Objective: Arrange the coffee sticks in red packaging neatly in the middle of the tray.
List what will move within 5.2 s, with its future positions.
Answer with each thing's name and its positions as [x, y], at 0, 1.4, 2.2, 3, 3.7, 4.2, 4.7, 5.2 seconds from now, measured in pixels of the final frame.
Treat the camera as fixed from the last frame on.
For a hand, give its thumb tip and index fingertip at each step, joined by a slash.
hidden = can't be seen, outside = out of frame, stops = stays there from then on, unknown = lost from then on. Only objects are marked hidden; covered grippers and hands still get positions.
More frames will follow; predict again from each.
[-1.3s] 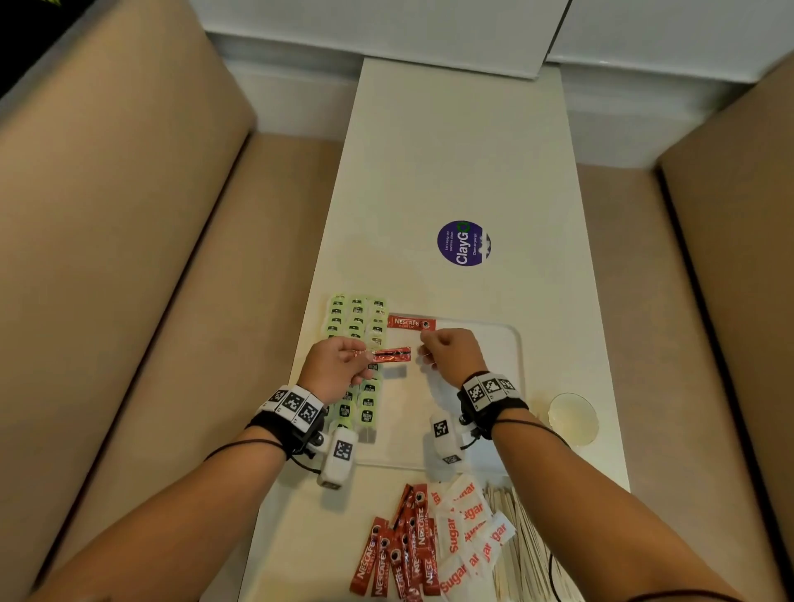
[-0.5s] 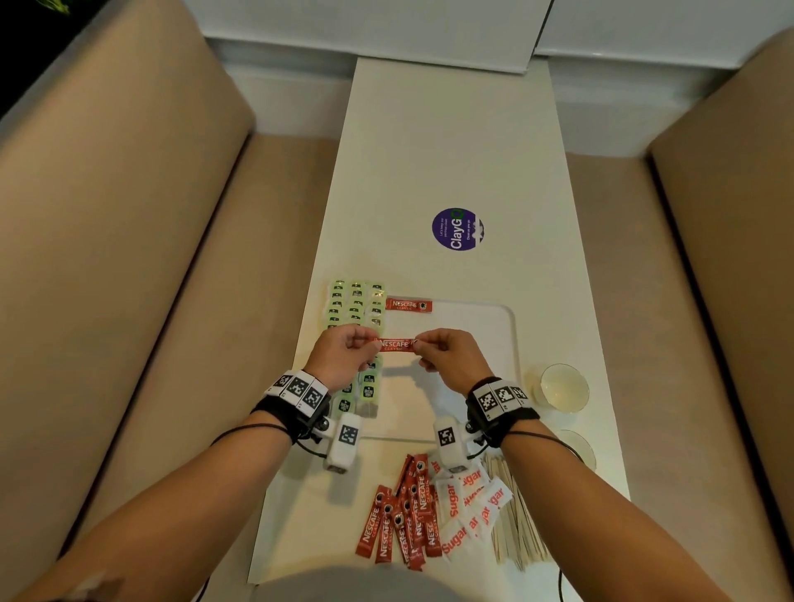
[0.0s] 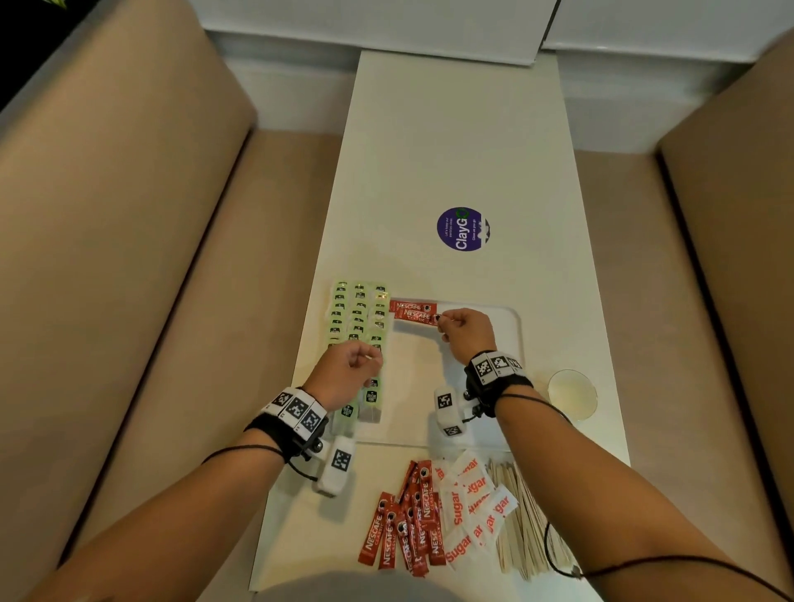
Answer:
red Nescafe coffee stick: [426, 484] [426, 484] [426, 484] [420, 470] [426, 431] [407, 425] [409, 401] [420, 346]
red Nescafe coffee stick: [388, 539] [388, 539] [388, 539] [389, 470] [390, 444] [378, 426] [373, 400] [367, 382]
left hand: [377, 362]/[380, 360] [376, 435]/[377, 436] [385, 509]/[359, 506] [396, 456]/[395, 471] [418, 455]/[421, 452] [402, 422]/[403, 425] [397, 397]/[396, 406] [385, 379]/[388, 381]
right hand: [443, 319]/[440, 321] [421, 363]/[425, 370] [410, 500]/[439, 491] [417, 478]/[446, 493] [410, 443]/[428, 397] [431, 419]/[426, 434] [441, 396]/[433, 400] [448, 346]/[441, 357]

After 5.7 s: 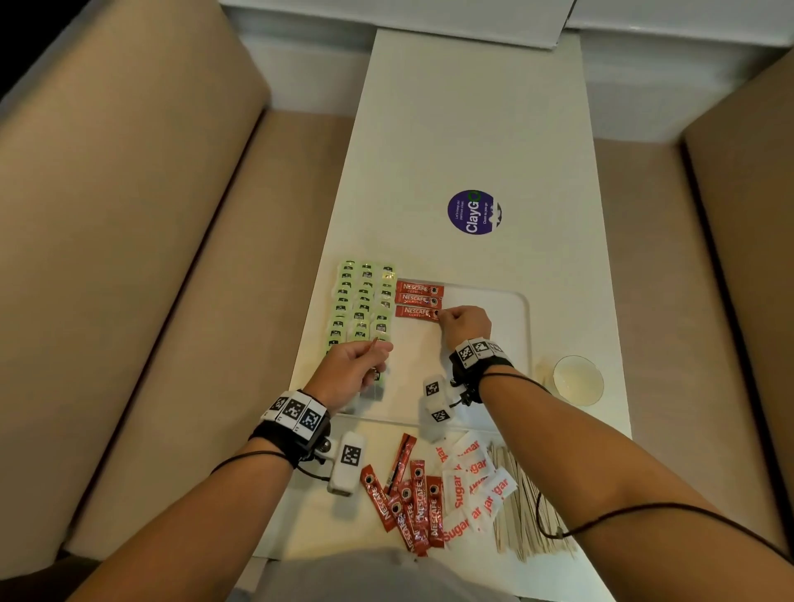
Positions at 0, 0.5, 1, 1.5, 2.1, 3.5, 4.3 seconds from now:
red Nescafe coffee stick: [368, 360] [365, 366] [382, 364] [396, 365] [403, 362] [418, 323] [416, 326]
left hand: [383, 350]/[391, 348] [361, 360]/[385, 352] [377, 361]/[384, 345] [378, 360]/[391, 360] [381, 357]/[382, 354] [406, 348]/[403, 312] [398, 418]/[389, 412]
right hand: [443, 312]/[439, 325] [439, 309]/[442, 332] [436, 319]/[436, 343] [405, 367]/[396, 357] [428, 358]/[422, 364] [432, 317]/[429, 306] [424, 422]/[444, 432]

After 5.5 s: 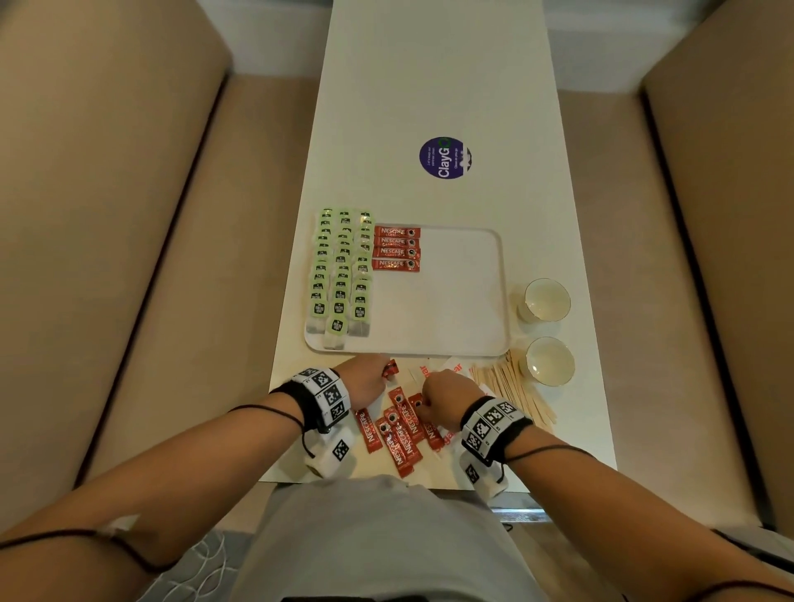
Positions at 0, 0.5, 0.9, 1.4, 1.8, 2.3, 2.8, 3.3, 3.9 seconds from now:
red Nescafe coffee stick: [428, 422] [422, 380] [418, 356] [418, 302] [403, 295] [406, 278] [399, 279] [395, 272] [395, 273]
red Nescafe coffee stick: [388, 370] [393, 351] [383, 325] [392, 317] [367, 292] [361, 286] [386, 301] [388, 296] [391, 303]
left hand: [379, 379]/[388, 379] [414, 355]/[404, 360] [405, 328]/[399, 336] [414, 328]/[411, 322] [387, 294]/[391, 294] [379, 288]/[376, 277] [400, 307]/[388, 276] [398, 303]/[389, 267] [401, 309]/[383, 267]
right hand: [418, 405]/[436, 413] [411, 363]/[426, 370] [410, 357]/[407, 331] [413, 312]/[417, 301] [424, 292]/[416, 295] [430, 280]/[427, 281] [414, 275]/[414, 289] [409, 265]/[403, 262] [414, 273]/[413, 270]

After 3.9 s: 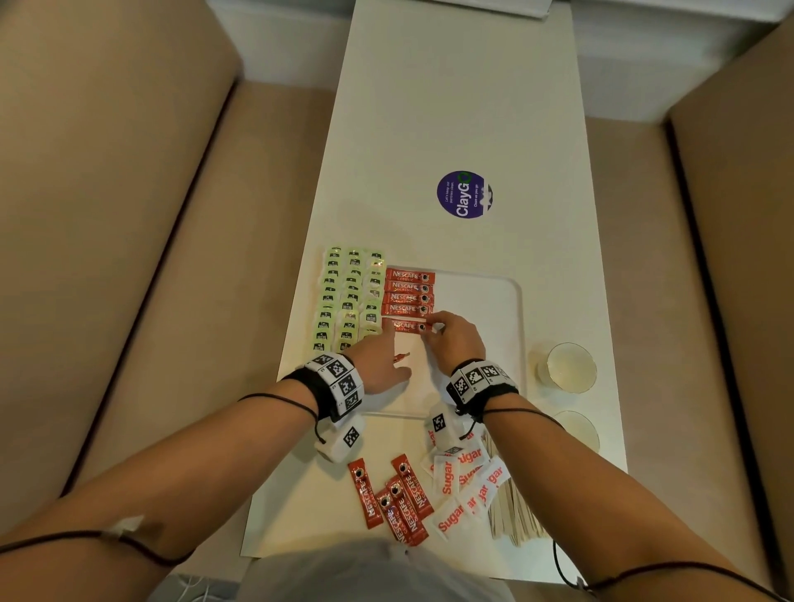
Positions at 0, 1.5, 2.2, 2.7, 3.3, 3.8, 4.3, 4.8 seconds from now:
red Nescafe coffee stick: [399, 357] [405, 371] [400, 372] [400, 367] [408, 344] [408, 340] [405, 339] [400, 335]
left hand: [410, 368]/[393, 317] [383, 374]/[390, 379] [385, 367]/[388, 381] [381, 362]/[375, 382] [380, 373]/[380, 368] [370, 415]/[370, 406] [365, 427]/[365, 415] [370, 429]/[365, 424]
right hand: [427, 326]/[425, 320] [416, 380]/[408, 366] [413, 368]/[408, 379] [426, 368]/[420, 372] [439, 347]/[433, 353] [432, 343]/[433, 359] [431, 335]/[433, 345] [404, 334]/[405, 338]

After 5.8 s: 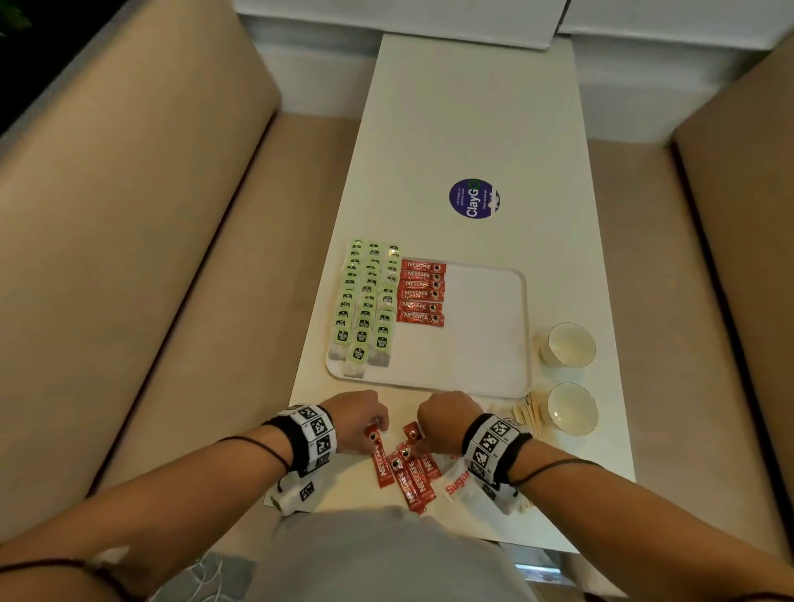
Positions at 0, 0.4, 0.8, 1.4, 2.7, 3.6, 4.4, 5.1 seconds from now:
red Nescafe coffee stick: [422, 451] [422, 449] [422, 420] [417, 363] [425, 333] [419, 330] stops
red Nescafe coffee stick: [380, 456] [384, 451] [374, 426] [373, 348] [375, 323] [371, 333] [395, 340] [381, 343]
left hand: [376, 447]/[384, 427] [368, 437]/[367, 433] [352, 423]/[352, 424] [387, 355]/[385, 369] [373, 342]/[380, 341] [368, 351]/[375, 349] [391, 353]/[390, 364] [389, 350]/[387, 345]
right hand: [413, 449]/[439, 433] [412, 444]/[433, 438] [416, 414]/[425, 420] [422, 366]/[421, 364] [448, 332]/[446, 332] [442, 329]/[449, 333] [404, 327]/[403, 330] [397, 356]/[398, 364]

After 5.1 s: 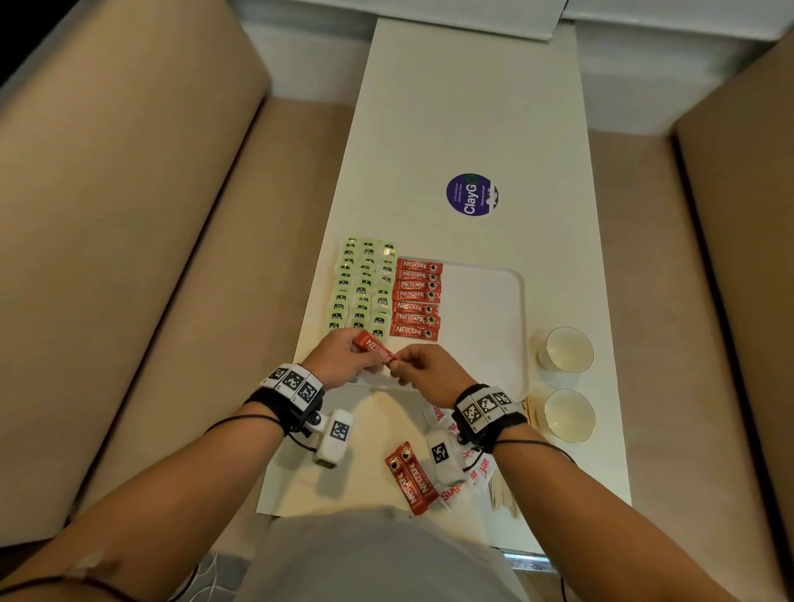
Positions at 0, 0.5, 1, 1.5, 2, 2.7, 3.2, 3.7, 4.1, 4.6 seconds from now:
red Nescafe coffee stick: [376, 349] [402, 345] [412, 351] stops
red Nescafe coffee stick: [418, 473] [418, 473] [418, 473] [418, 473] [418, 473] [418, 473] [410, 455] [412, 449] [414, 437] [411, 385]
red Nescafe coffee stick: [404, 484] [404, 484] [404, 484] [404, 484] [404, 484] [404, 484] [396, 466] [382, 450] [384, 418] [386, 385]
left hand: [383, 356]/[381, 351] [380, 354]/[381, 356] [408, 393]/[407, 349] [413, 392]/[403, 334] [410, 388]/[403, 338] [392, 461]/[375, 448] [387, 448]/[366, 440] [390, 448]/[363, 439] [379, 430]/[370, 427] [407, 406]/[405, 383]
right hand: [392, 362]/[393, 370] [430, 346]/[423, 356] [435, 349]/[432, 369] [431, 345]/[432, 365] [430, 342]/[434, 364] [408, 454]/[430, 458] [402, 445]/[423, 446] [401, 442]/[423, 440] [409, 430]/[430, 440] [409, 380]/[417, 403]

